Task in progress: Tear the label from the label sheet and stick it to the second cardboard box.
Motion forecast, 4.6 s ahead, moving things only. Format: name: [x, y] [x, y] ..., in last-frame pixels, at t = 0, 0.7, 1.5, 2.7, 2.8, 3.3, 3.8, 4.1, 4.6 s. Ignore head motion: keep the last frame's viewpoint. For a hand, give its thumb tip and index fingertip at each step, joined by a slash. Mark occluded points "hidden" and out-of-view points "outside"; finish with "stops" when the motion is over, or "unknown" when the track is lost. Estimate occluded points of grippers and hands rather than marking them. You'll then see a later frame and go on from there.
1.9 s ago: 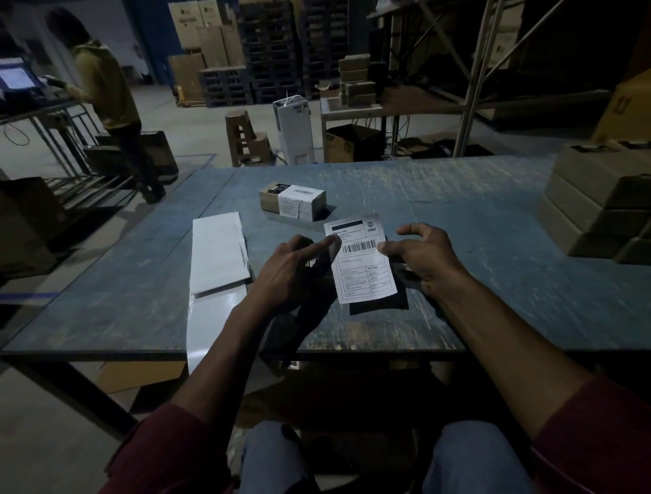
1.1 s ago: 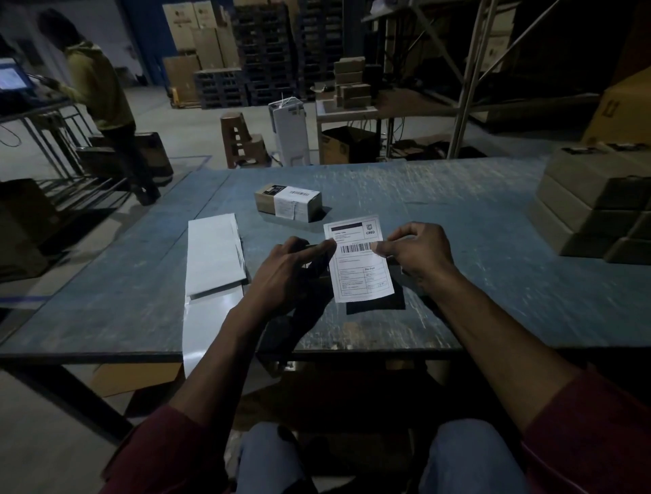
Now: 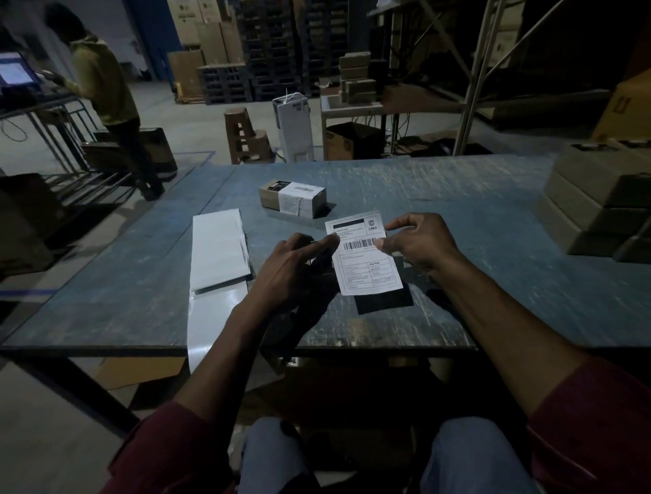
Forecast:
small cardboard box with black sticker: [344, 262] [344, 262] [343, 264] [344, 232] [342, 232] [340, 236] [333, 235] stops
white barcode shipping label: [363, 254] [362, 254] [361, 256] [360, 245] [356, 245] [353, 243] [347, 242] [344, 241] [348, 245]
left hand: [327, 270]/[331, 233] [326, 269]/[333, 237] [326, 269]/[333, 237] [327, 235]/[299, 185] [328, 205]/[302, 185] [343, 221]/[279, 175] [325, 218]/[292, 195] [324, 206]/[281, 192] [318, 194]/[282, 186]
right hand: [374, 246]/[387, 233] [372, 245]/[391, 242] [368, 245]/[395, 246] [366, 223]/[367, 213] [361, 221]/[363, 212] [356, 232]/[358, 216] [351, 231]/[349, 188] [350, 234]/[349, 197] [341, 206]/[346, 200]

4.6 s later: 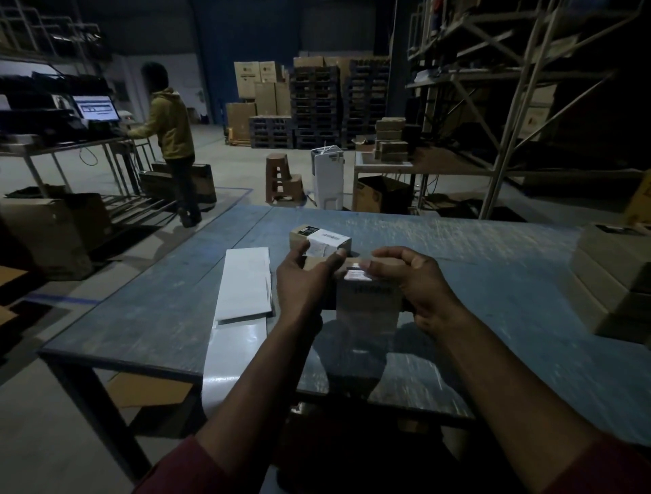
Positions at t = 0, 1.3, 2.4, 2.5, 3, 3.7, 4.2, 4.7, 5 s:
small cardboard box with black sticker: [354, 285] [385, 307] [388, 323] [388, 323] [388, 319] [382, 314] [375, 313] [377, 261] [372, 260]
white barcode shipping label: [367, 297] [399, 301] [400, 321] [400, 321] [399, 315] [391, 310] [382, 310] [387, 261] [380, 260]
left hand: [344, 247]/[313, 235] [364, 331]/[381, 284] [364, 342]/[397, 319] [362, 342]/[398, 324] [362, 345]/[393, 303] [386, 349]/[372, 283] [359, 338]/[368, 273] [368, 316]/[338, 288] [368, 314]/[345, 324]
right hand: [364, 261]/[370, 255] [404, 274]/[389, 292] [407, 300]/[393, 313] [409, 309]/[394, 312] [402, 333]/[396, 300] [407, 351]/[394, 293] [398, 342]/[390, 290] [393, 283]/[402, 254] [382, 279]/[393, 255]

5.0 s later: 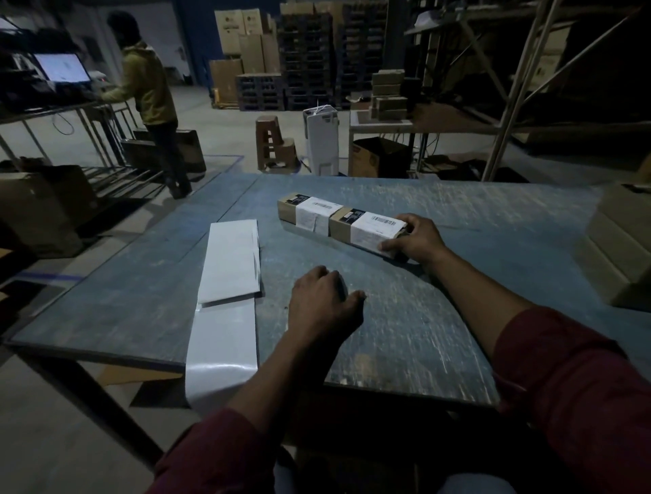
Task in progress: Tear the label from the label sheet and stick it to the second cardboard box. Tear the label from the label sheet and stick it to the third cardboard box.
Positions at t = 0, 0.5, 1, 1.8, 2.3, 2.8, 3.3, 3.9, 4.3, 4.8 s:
small cardboard box with black sticker: [629, 216] [629, 216] outside outside [401, 284] [329, 291] stops
long white label sheet strip: [227, 300] [227, 300] [227, 300] [227, 300] [227, 300] [230, 307] [241, 311] [240, 261] [230, 272] [241, 278]
left hand: [365, 292]/[339, 304] [364, 292]/[345, 299] [489, 310]/[459, 297] [492, 314]/[469, 310] [331, 254]/[326, 241] [249, 291]/[237, 273] [203, 235]/[216, 249] [166, 127]/[162, 130] [208, 220]/[207, 229] [220, 222]/[214, 231]
right hand: [380, 251]/[392, 225] [369, 250]/[394, 214] [631, 231]/outside outside [424, 299]/[429, 258] [352, 281]/[344, 250] [248, 286]/[259, 267] [237, 198]/[245, 185] [220, 178]/[232, 174] [232, 221]/[230, 208]

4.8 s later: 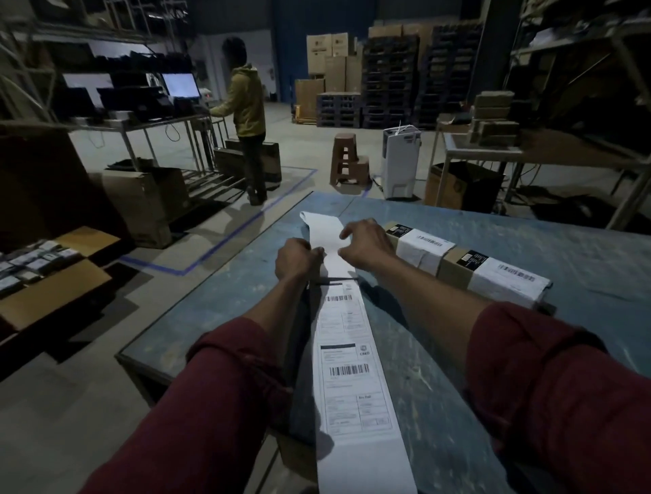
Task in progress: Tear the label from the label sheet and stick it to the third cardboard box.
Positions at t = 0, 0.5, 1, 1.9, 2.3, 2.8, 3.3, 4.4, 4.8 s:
white barcode shipping label: [353, 389] [353, 389] [356, 396] [357, 415] [348, 407] [345, 402] [351, 406] [355, 416] [346, 409]
long white label sheet strip: [341, 316] [345, 326] [349, 355] [348, 368] [343, 367] [341, 366] [339, 367] [335, 368] [332, 368]
left hand: [323, 249]/[314, 258] [322, 275]/[314, 265] [321, 340]/[316, 333] [340, 400]/[311, 355] [338, 402]/[314, 343] [331, 392]/[307, 332] [337, 402]/[309, 330] [335, 399]/[294, 332] [334, 403]/[292, 336]
right hand: [341, 251]/[339, 237] [345, 334]/[341, 315] [357, 436]/[359, 402] [353, 406]/[355, 385] [347, 390]/[336, 356] [324, 396]/[324, 369] [339, 367]/[328, 366] [325, 389]/[314, 342] [330, 371]/[319, 340]

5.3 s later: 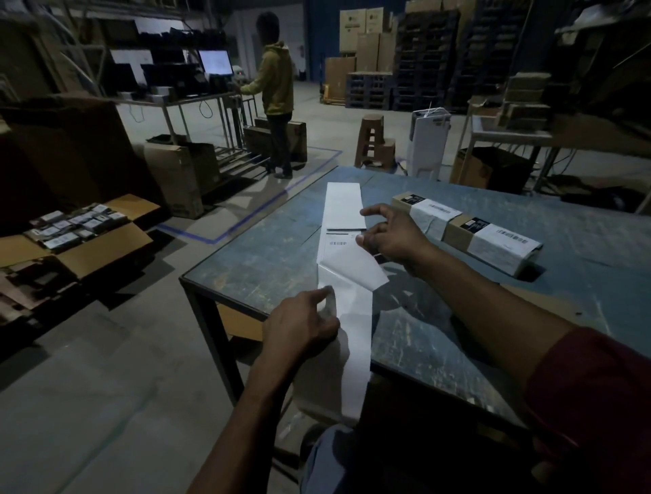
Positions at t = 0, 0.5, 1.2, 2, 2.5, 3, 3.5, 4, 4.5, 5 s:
small cardboard box with black sticker: [529, 309] [529, 309] [529, 309] [529, 309] [529, 309] [529, 309] [537, 316] stops
white barcode shipping label: [354, 263] [362, 245] [372, 220] [382, 226] [469, 258] [570, 295] [558, 310] [558, 318] stops
long white label sheet strip: [346, 290] [357, 288] [353, 285] [375, 268] stops
left hand: [333, 308]/[333, 281] [366, 298]/[352, 263] [363, 274]/[342, 271] [366, 198]/[374, 230] [448, 249]/[450, 245] [550, 267]/[537, 255] [487, 321]/[494, 278] [488, 327]/[505, 273] [482, 323]/[512, 278] [484, 322]/[512, 272]
right hand: [359, 240]/[362, 215] [356, 223]/[357, 193] [385, 183]/[388, 153] [393, 212]/[399, 163] [527, 269]/[535, 253] [606, 285]/[617, 270] [589, 300]/[598, 284] [589, 309]/[609, 292] [582, 309]/[609, 291] [584, 306]/[614, 288]

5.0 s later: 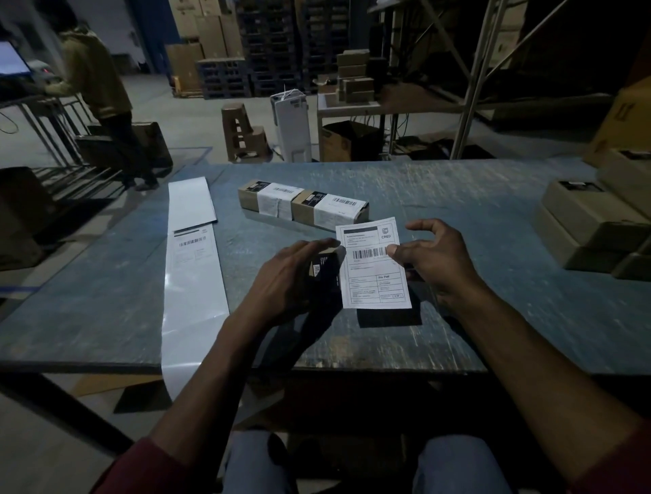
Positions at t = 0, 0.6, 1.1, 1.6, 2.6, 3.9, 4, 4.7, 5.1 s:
left hand: [322, 289]/[332, 237] [330, 280]/[342, 246] [325, 283]/[340, 239] [327, 280]/[341, 240] [325, 285]/[340, 244] [332, 282]/[342, 245] stops
right hand: [388, 250]/[406, 228] [385, 250]/[406, 227] [385, 253]/[406, 227] [385, 253]/[407, 229] [384, 255]/[408, 229] [384, 257]/[406, 230] [384, 258]/[405, 230] [381, 255]/[402, 232] [381, 253]/[396, 247]

